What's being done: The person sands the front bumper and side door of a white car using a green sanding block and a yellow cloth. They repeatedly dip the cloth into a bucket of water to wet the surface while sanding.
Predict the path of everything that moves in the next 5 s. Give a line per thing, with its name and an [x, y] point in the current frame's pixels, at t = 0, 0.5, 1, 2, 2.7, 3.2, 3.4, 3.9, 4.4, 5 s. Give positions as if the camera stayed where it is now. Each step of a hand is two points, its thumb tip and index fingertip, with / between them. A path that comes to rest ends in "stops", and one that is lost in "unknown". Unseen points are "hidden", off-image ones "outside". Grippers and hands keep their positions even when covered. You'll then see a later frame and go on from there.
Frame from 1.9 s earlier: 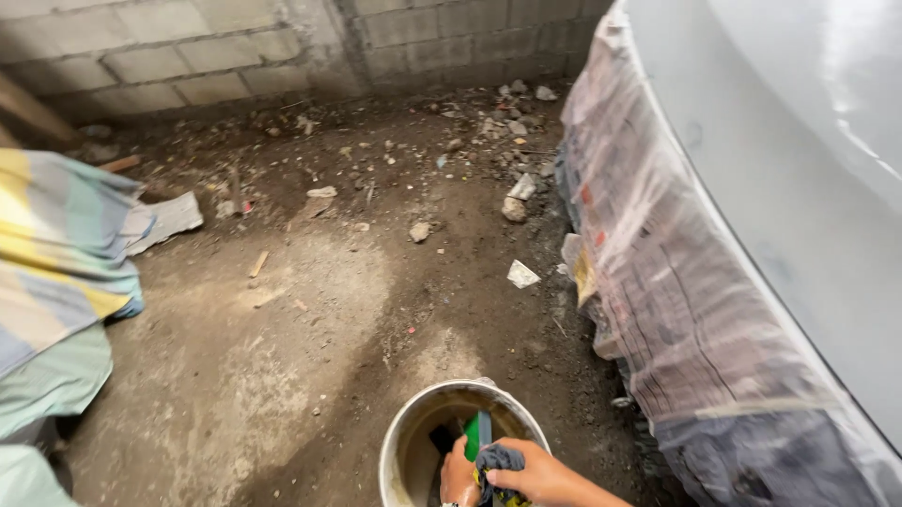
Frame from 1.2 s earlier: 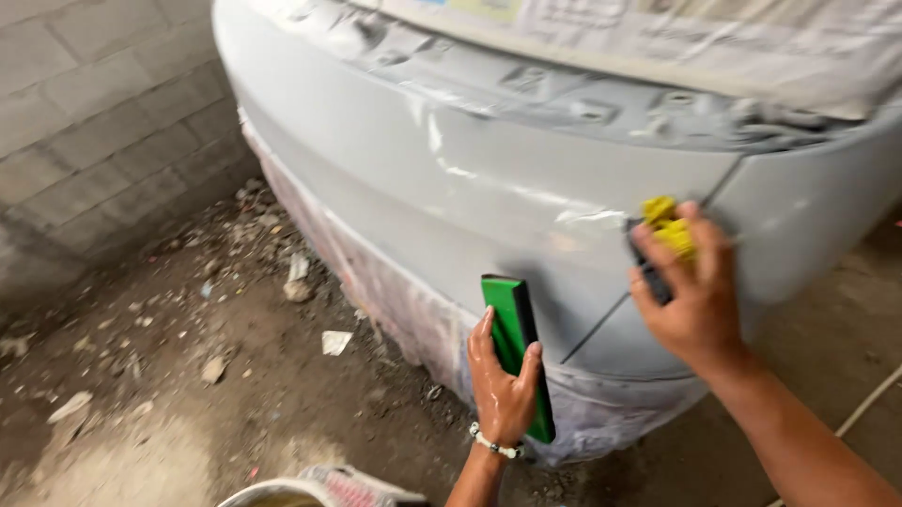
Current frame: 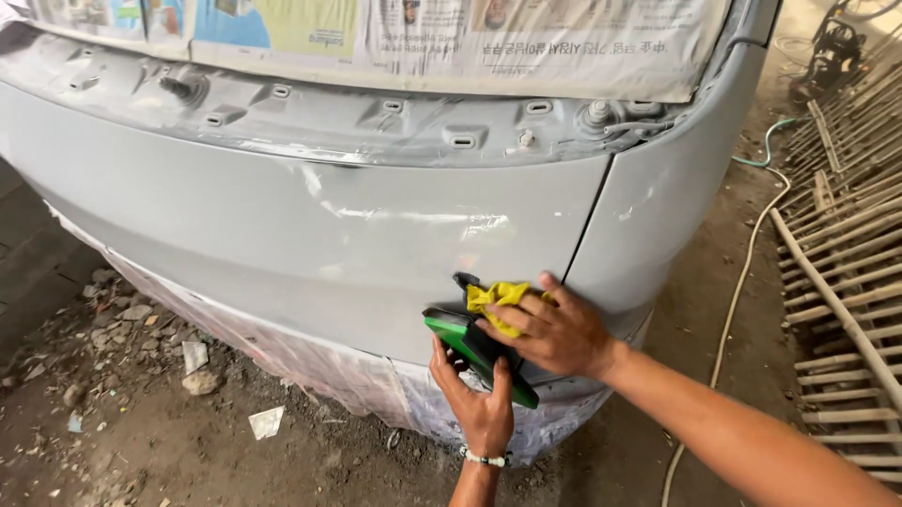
green sanding block: [479, 355] [562, 310] [608, 287] [743, 249] [761, 199] [799, 169] [760, 187] [680, 243] [720, 194] [750, 194]
yellow and grey cloth: [495, 303] [629, 166] [704, 109] [674, 200] [715, 174] [773, 119] [792, 78] [717, 135] [768, 126] [756, 150]
left hand: [502, 358]/[434, 332] [591, 332]/[525, 284] [636, 287]/[560, 259] [769, 282]/[714, 208] [766, 216]/[743, 184] [807, 195]/[780, 145] [788, 202]/[731, 164] [690, 234]/[637, 224] [725, 204]/[722, 160] [743, 200]/[754, 150]
right hand: [506, 333]/[482, 313] [617, 207]/[627, 156] [683, 147]/[705, 87] [685, 206]/[699, 190] [735, 196]/[740, 157] [786, 194]/[767, 130] [789, 107]/[786, 50] [696, 200]/[695, 133] [744, 153]/[754, 116] [742, 167]/[744, 131]

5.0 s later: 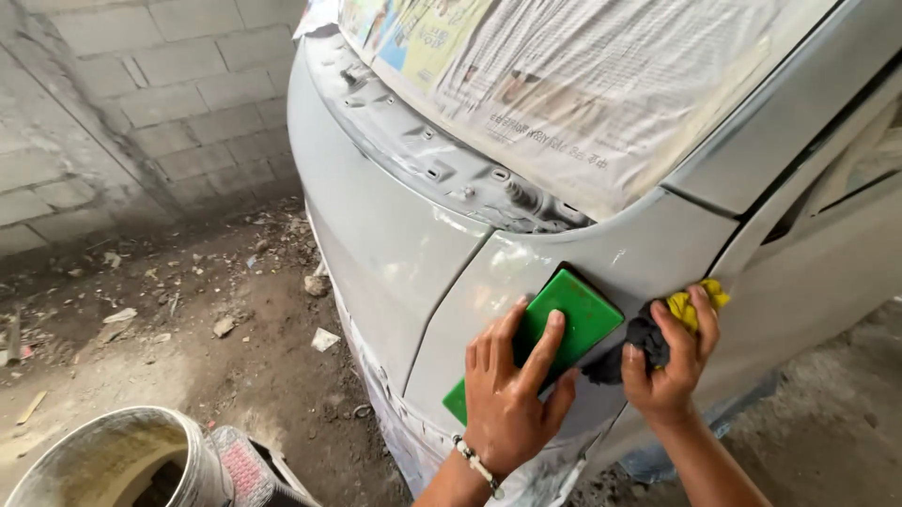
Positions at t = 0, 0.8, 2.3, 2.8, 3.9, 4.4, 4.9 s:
green sanding block: [536, 345] [583, 279] [514, 417] [523, 430] [671, 484] outside outside
yellow and grey cloth: [662, 330] [664, 312] [630, 426] [646, 436] [665, 424] [576, 455] [487, 471]
left hand: [553, 355]/[542, 297] [623, 290]/[634, 243] [534, 454]/[570, 413] [560, 448]/[586, 415] outside/[657, 436] outside/[596, 463] outside/[487, 465]
right hand: [631, 338]/[660, 301] [622, 336]/[680, 305] [629, 426]/[635, 396] [642, 427]/[646, 400] [666, 447]/[676, 415] outside outside/[584, 479]

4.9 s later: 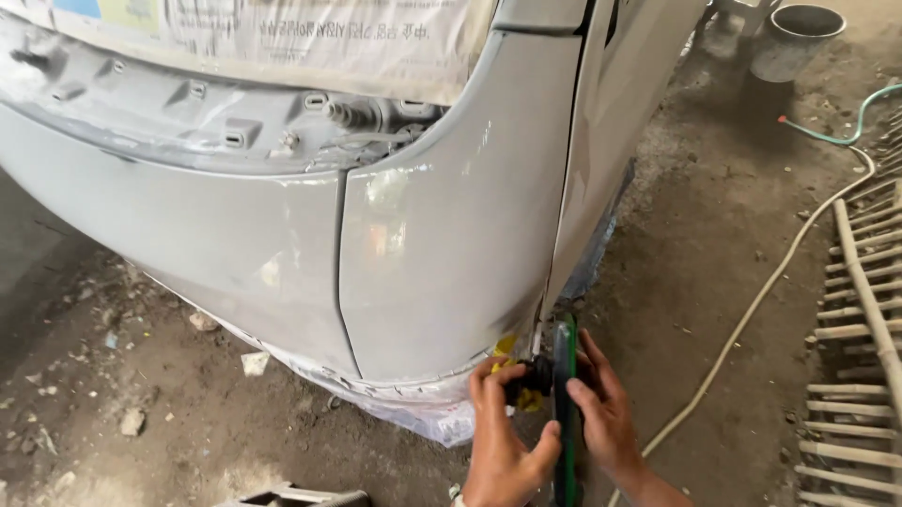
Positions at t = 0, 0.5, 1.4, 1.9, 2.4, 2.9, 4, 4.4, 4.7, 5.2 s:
green sanding block: [567, 408] [511, 382] [433, 414] [396, 420] [403, 420] [437, 473] outside [536, 504] [506, 488] outside
yellow and grey cloth: [519, 377] [416, 303] [381, 305] [351, 323] [358, 324] [405, 309] [511, 456] [494, 473] [481, 500] outside
left hand: [548, 428]/[517, 373] [445, 312]/[435, 299] [398, 350]/[430, 328] [355, 362]/[378, 344] [359, 366]/[377, 348] [418, 357]/[445, 317] [540, 480]/[523, 440] [494, 464]/[485, 454] [458, 494]/[472, 460] outside
right hand: [572, 383]/[582, 337] [521, 354]/[542, 316] [465, 377]/[492, 344] [411, 404]/[454, 376] [413, 396]/[458, 377] [449, 430]/[474, 398] [531, 468]/[516, 425] [506, 451]/[495, 463] [489, 465]/[480, 475] outside

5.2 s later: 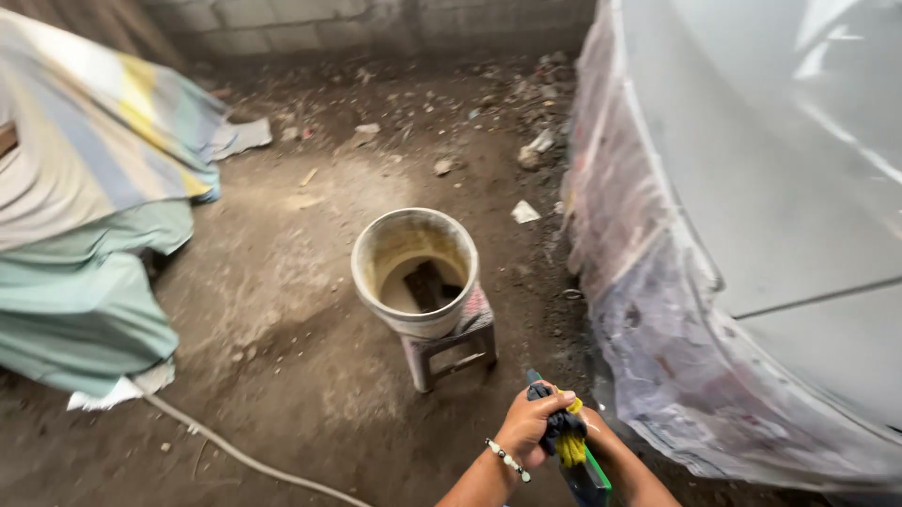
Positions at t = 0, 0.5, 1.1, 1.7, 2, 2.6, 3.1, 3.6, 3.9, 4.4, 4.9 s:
green sanding block: [575, 451] [481, 427] [539, 408] [777, 330] [785, 336] [760, 428] [837, 403] [691, 425] [591, 366] [458, 330] [456, 348]
yellow and grey cloth: [561, 422] [438, 409] [508, 372] [657, 320] [651, 322] [721, 242] [860, 166] [606, 286] [499, 260] [284, 196] [436, 333]
left hand: [567, 401]/[560, 399] [444, 393]/[436, 397] [515, 372]/[507, 349] [667, 303]/[661, 292] [659, 301]/[650, 289] [765, 256]/[754, 243] [896, 228]/outside [598, 292]/[613, 269] [505, 222]/[517, 227] [270, 164]/[320, 162] [438, 343]/[437, 334]
right hand: [561, 414]/[552, 412] [463, 407]/[461, 409] [534, 363]/[526, 350] [739, 290]/[730, 271] [725, 313]/[712, 275] [777, 395]/[803, 363] outside/[893, 336] [714, 373]/[677, 362] [589, 323]/[572, 313] [455, 294]/[439, 295] [454, 314]/[446, 325]

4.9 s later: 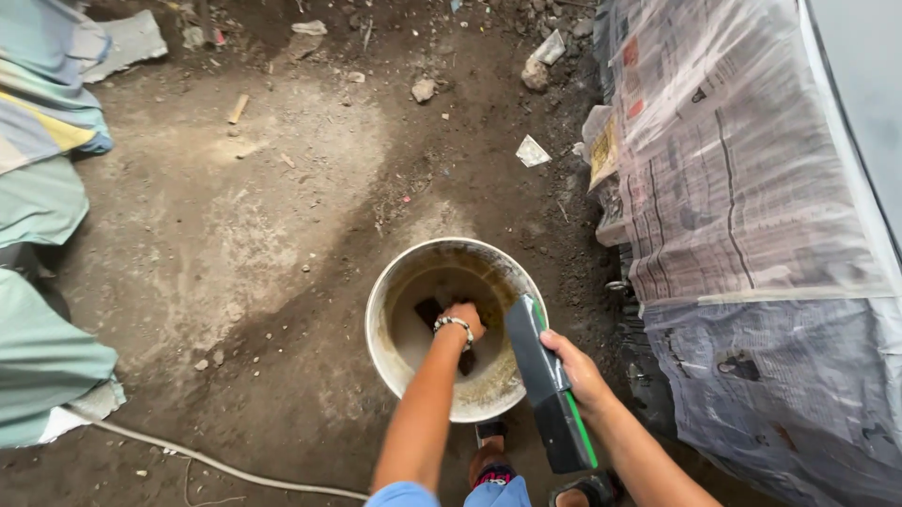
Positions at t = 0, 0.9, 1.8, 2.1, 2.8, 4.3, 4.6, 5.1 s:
green sanding block: [551, 383] [541, 366] [457, 367] [488, 342] outside outside outside outside
yellow and grey cloth: [476, 315] [500, 335] [481, 348] [544, 323] hidden outside outside [793, 444]
left hand: [482, 332]/[475, 315] [519, 325]/[506, 332] [497, 340]/[492, 326] [574, 320]/[563, 308] unknown
right hand: [547, 337]/[527, 343] [540, 323]/[519, 341] [464, 324]/[452, 315] [496, 296]/[488, 289] outside outside outside [768, 477]/[728, 473]

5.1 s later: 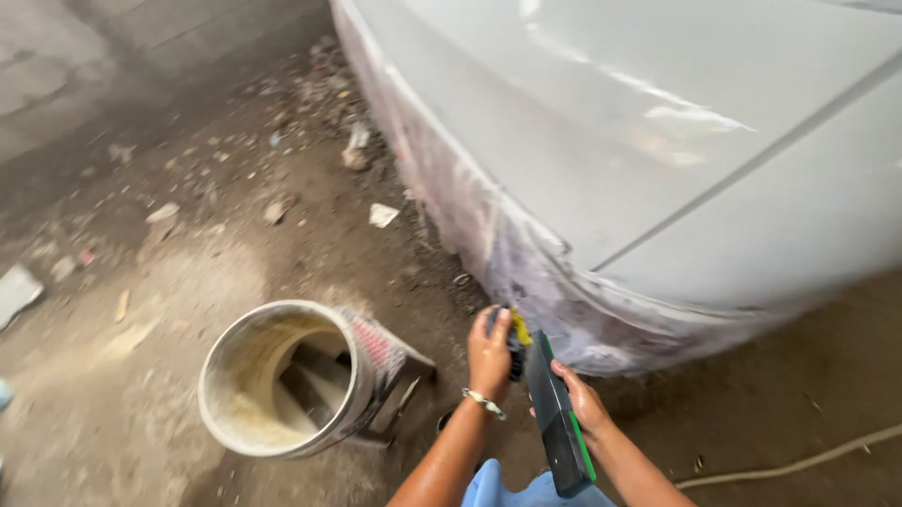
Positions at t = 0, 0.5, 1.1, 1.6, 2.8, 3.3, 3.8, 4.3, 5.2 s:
green sanding block: [558, 413] [469, 414] [442, 410] [441, 414] [865, 335] outside outside outside outside
yellow and grey cloth: [510, 335] [408, 379] [375, 410] [313, 426] outside outside outside outside [879, 179]
left hand: [504, 310]/[506, 307] [416, 380]/[399, 364] [398, 410]/[392, 410] [313, 419]/[329, 408] outside outside outside outside [875, 220]/outside
right hand: [558, 362]/[540, 376] [449, 374]/[438, 378] [424, 371]/[422, 368] [434, 372]/[433, 371] outside outside outside outside outside

